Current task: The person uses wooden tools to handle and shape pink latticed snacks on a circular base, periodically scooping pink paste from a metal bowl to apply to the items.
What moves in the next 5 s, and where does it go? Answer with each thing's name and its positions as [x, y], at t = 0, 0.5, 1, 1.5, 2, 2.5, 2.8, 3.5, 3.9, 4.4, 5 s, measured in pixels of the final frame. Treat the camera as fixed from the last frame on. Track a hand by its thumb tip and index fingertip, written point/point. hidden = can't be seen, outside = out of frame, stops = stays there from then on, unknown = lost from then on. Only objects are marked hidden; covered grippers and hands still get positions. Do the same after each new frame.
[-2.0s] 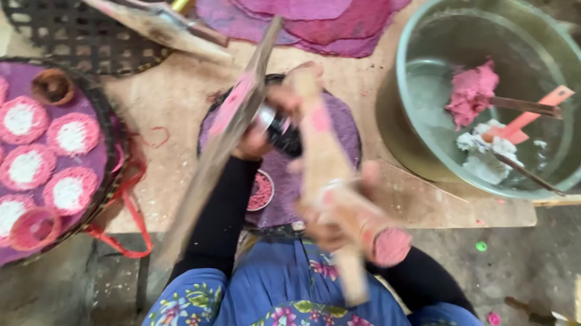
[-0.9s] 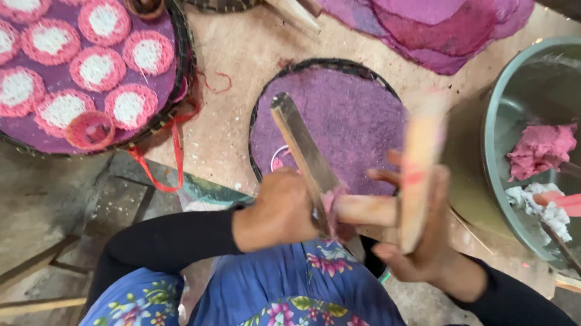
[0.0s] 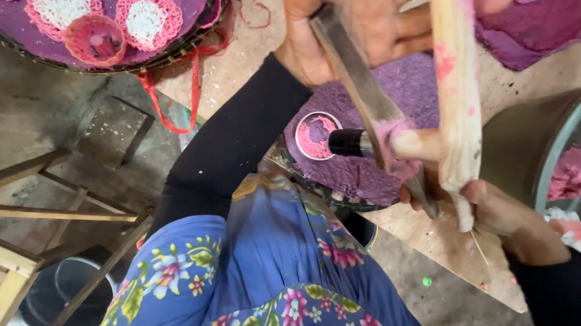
dark wooden press handle with barrel: [390, 143] [368, 141] [338, 128] [384, 154] [327, 103] [283, 99] [290, 101] [398, 158] [397, 170] [365, 162] [378, 158]
light wooden plunger with handle: [457, 140] [407, 142] [376, 132] [429, 150] [405, 101] [341, 79] [345, 78] [463, 156] [442, 168] [401, 161] [417, 164]
white ring mold: [319, 136] [319, 136] [319, 136] [319, 136] [319, 136] [320, 143] [320, 143] [342, 155] [356, 162] stops
left hand: [368, 3]/[406, 19] outside/[357, 16] outside/[299, 24] [285, 1]/[367, 7] [378, 130]/[372, 81] [335, 114]/[321, 70] [341, 119]/[328, 75] [408, 184]/[416, 138] [318, 46]/[403, 49] [305, 52]/[329, 84] [325, 58]/[334, 88]
right hand: [482, 185]/[404, 175] [427, 185]/[399, 188] [388, 169]/[382, 186] [447, 193]/[411, 187] [334, 165]/[347, 143] [327, 165]/[340, 139] [317, 165]/[324, 128] [476, 236]/[424, 178] [471, 187]/[420, 199] [421, 178]/[405, 189] [425, 182]/[438, 198]

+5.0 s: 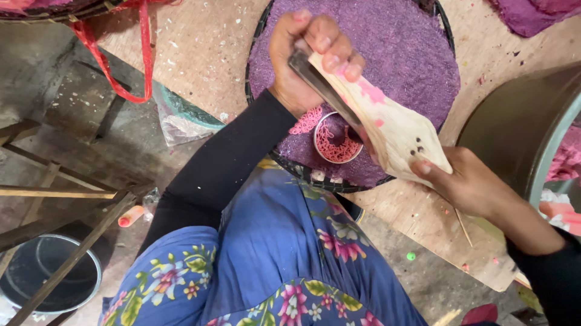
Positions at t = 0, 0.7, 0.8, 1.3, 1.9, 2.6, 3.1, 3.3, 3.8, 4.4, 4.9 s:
dark wooden press handle with barrel: [363, 134] [381, 136] [396, 139] [336, 90] [314, 86] [490, 136] [451, 128] [446, 125] [372, 127] [338, 134] [347, 115]
light wooden plunger with handle: [406, 142] [421, 142] [438, 142] [397, 100] [365, 73] [537, 162] [490, 142] [479, 137] [419, 130] [371, 132] [392, 128]
white ring mold: [339, 138] [339, 138] [339, 138] [342, 147] [380, 149] [333, 129] stops
round woven tray with purple cloth: [352, 86] [352, 86] [352, 86] [352, 86] [352, 86] [339, 75] [336, 73] [342, 59] [359, 66] stops
left hand: [302, 10]/[313, 49] [297, 8]/[362, 14] [302, 47]/[386, 15] [386, 147]/[387, 100] [377, 133]/[371, 86] [343, 192]/[345, 177] [290, 182]/[309, 176] [261, 144]/[284, 133] outside/[354, 20] outside/[285, 38] [286, 16]/[298, 46]
right hand: [414, 162]/[426, 179] [430, 161]/[428, 182] [442, 173]/[429, 182] [338, 164]/[357, 112] [367, 164]/[386, 121] [468, 198]/[444, 169] [442, 184]/[424, 183] [448, 190]/[425, 175] [442, 159]/[408, 176] [401, 146]/[388, 173] [419, 145]/[434, 179]

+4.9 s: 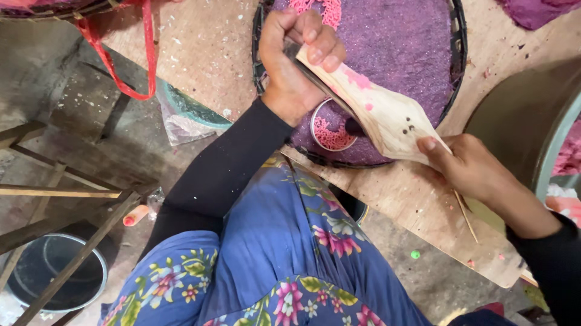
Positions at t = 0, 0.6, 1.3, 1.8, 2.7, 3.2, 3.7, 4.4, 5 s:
dark wooden press handle with barrel: [350, 110] [346, 103] [375, 99] [325, 109] [364, 148] [397, 205] [367, 161] [398, 146] [475, 125]
light wooden plunger with handle: [395, 122] [391, 114] [411, 111] [379, 119] [564, 250] outside [487, 43] [503, 23] [529, 1]
flat wooden spatula stick: hidden hidden hidden hidden outside outside hidden hidden [502, 183]
left hand: [288, 11]/[300, 41] outside/[306, 4] [322, 120]/[334, 109] [390, 138]/[398, 53] [328, 152]/[336, 131] [428, 212]/[493, 202] [384, 128]/[447, 101] [442, 122]/[472, 78] [505, 82]/[527, 72]
right hand: [423, 140]/[438, 174] [414, 133]/[422, 155] [432, 146]/[417, 152] [417, 154]/[394, 151] [499, 200]/[542, 227] outside outside [541, 187]/[542, 193] [545, 218]/[523, 215]

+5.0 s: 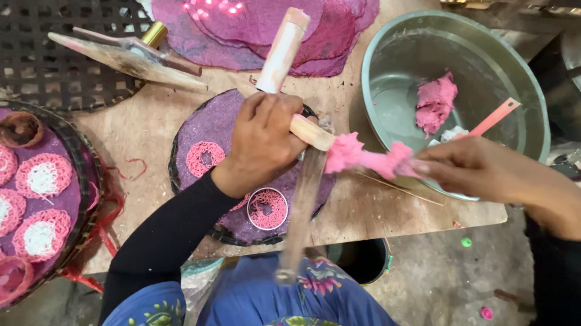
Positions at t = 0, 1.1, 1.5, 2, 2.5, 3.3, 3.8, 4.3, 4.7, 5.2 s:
dark wooden press handle with barrel: [313, 163] [300, 113] [290, 107] [277, 98] hidden hidden hidden hidden hidden [282, 207]
light wooden plunger with handle: [277, 104] [270, 79] [261, 81] [263, 71] hidden hidden hidden hidden [379, 164] [380, 165]
flat wooden spatula stick: [395, 164] [319, 108] [367, 125] [325, 147] [354, 144] [363, 167] [417, 147] [464, 130] stops
left hand: [306, 135]/[307, 126] [312, 112]/[303, 105] [304, 105]/[301, 91] [292, 102]/[285, 88] unknown
right hand: [416, 171]/[414, 176] [338, 185]/[339, 157] [391, 185]/[395, 156] [345, 195]/[345, 170] [383, 192]/[382, 167] [404, 205]/[396, 187] [454, 133]/[462, 131] [297, 178]/[300, 169] [387, 176]/[364, 147] [366, 224]/[393, 127]

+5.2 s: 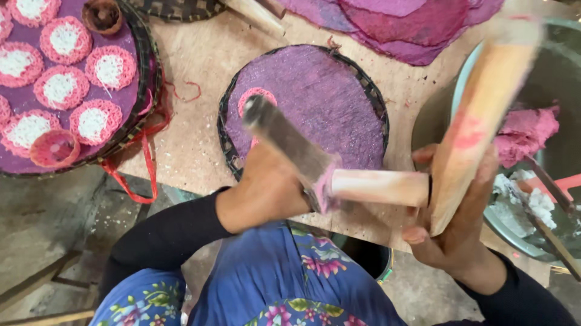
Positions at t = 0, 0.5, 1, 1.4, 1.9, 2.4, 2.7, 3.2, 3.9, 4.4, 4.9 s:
dark wooden press handle with barrel: [320, 181] [337, 175] [334, 157] [318, 164] [319, 179] [347, 165] [289, 140] [252, 153] [317, 166] [400, 136] [400, 135]
light wooden plunger with handle: [449, 177] [384, 163] [377, 140] [350, 156] [348, 169] [395, 157] [330, 115] [267, 116] [366, 157] [457, 153] [453, 151]
white ring mold: [299, 177] [299, 177] [299, 177] [299, 177] [299, 177] [302, 179] [304, 180] [302, 179] [276, 177] [257, 176] [257, 176]
left hand: [333, 201]/[329, 166] [357, 206]/[351, 167] [238, 65]/[318, 42] [237, 76]/[268, 84] [240, 91]/[269, 86] [357, 189]/[358, 152] [320, 154]/[287, 113] [287, 166]/[265, 134] [317, 184]/[315, 150] [331, 217]/[331, 203] [306, 222]/[315, 209]
right hand: [405, 232]/[484, 141] [403, 201]/[358, 176] [406, 162]/[357, 162] [377, 181]/[368, 192] [374, 190]/[366, 201] [420, 193]/[375, 181] [316, 202]/[317, 165] [313, 201]/[308, 159] [376, 220]/[346, 175] [409, 201]/[394, 148] [410, 200]/[396, 149]

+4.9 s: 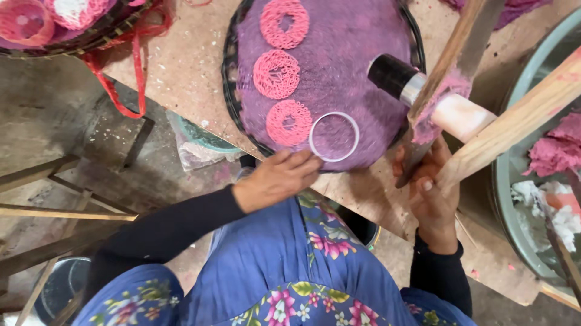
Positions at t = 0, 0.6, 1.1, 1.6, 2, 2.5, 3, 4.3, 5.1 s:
dark wooden press handle with barrel: [438, 104] [339, 110] [275, 106] [262, 111] [289, 116] [237, 102] [286, 98] [186, 69] [306, 57]
light wooden plunger with handle: [497, 138] [389, 112] [312, 89] [295, 103] [323, 105] [278, 100] [320, 90] [223, 44] [348, 47]
round woven tray with purple cloth: [324, 71] [309, 73] stops
left hand: [301, 180]/[314, 169] [217, 51]/outside outside [138, 5]/[171, 29] [184, 23]/[204, 41] [127, 22]/[151, 37] [147, 5]/outside [253, 95]/[232, 52] outside
right hand: [425, 182]/[425, 122] [365, 175]/[368, 151] [375, 113]/[357, 146] [343, 125]/[346, 147] [365, 128]/[383, 152] [315, 123]/[334, 135] [362, 118]/[369, 135] [295, 116]/[312, 73] [396, 93]/[379, 115]

